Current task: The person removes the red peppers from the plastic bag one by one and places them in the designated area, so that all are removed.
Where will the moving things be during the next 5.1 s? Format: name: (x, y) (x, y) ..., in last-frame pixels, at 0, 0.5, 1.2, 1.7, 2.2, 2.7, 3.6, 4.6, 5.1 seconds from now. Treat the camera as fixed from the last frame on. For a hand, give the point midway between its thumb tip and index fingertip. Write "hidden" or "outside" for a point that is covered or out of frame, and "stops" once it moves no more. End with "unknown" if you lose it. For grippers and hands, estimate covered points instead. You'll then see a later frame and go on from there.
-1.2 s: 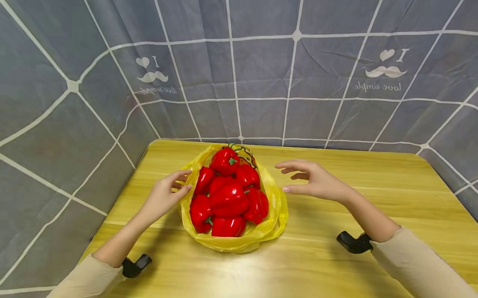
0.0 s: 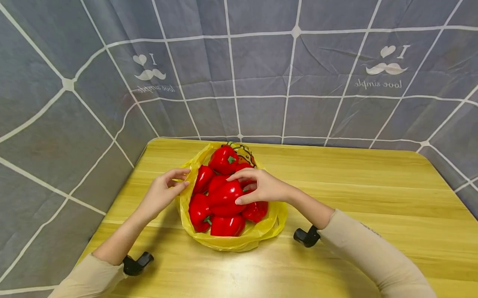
red bell pepper: (227, 199) (227, 194) (240, 182) (250, 176) (272, 165) (290, 160) (295, 164) (293, 158) (292, 153)
right hand: (230, 192) (232, 187) (245, 176) (256, 171) (279, 160) (296, 155) (301, 159) (297, 155) (295, 152)

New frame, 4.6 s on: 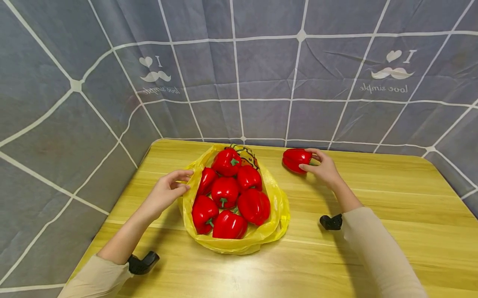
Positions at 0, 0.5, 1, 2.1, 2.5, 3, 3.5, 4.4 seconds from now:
right hand: (301, 158) (299, 155) (297, 154) (296, 151) (281, 167) (264, 192) (256, 202) (251, 209)

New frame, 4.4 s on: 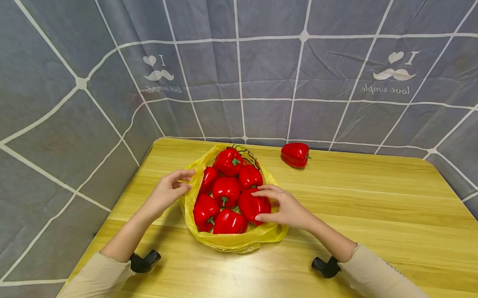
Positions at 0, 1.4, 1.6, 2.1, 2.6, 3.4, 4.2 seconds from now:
red bell pepper: (255, 205) (255, 203) (256, 203) (265, 191) (280, 182) (303, 173) (322, 171)
right hand: (252, 208) (255, 205) (256, 205) (267, 192) (283, 183) (306, 173) (324, 171)

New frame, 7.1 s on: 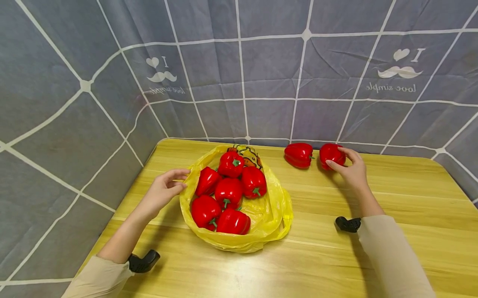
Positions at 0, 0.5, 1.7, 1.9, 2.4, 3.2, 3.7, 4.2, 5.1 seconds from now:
right hand: (332, 154) (331, 155) (334, 155) (337, 155) (330, 156) (277, 185) (245, 206) (230, 219) (227, 225)

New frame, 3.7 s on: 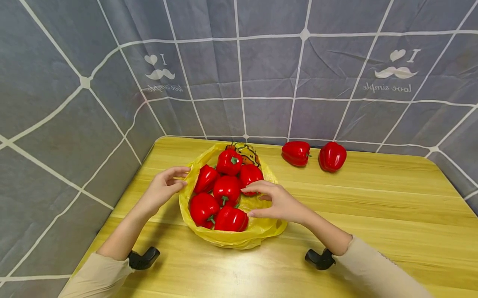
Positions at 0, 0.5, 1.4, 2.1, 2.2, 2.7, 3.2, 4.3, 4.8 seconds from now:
red bell pepper: (231, 219) (231, 219) (231, 221) (232, 222) (233, 221) (235, 219) (238, 213) (253, 194) (264, 180)
right hand: (243, 204) (228, 216) (225, 222) (227, 223) (228, 223) (231, 218) (236, 211) (251, 189) (264, 177)

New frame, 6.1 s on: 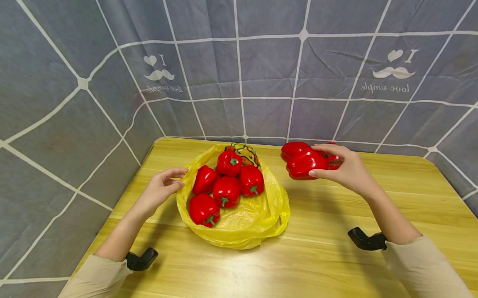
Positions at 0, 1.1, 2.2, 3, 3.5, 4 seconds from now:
red bell pepper: (307, 165) (351, 158) (365, 168) (364, 173) (362, 166) (361, 160)
right hand: (310, 160) (355, 152) (371, 161) (370, 166) (366, 159) (365, 154)

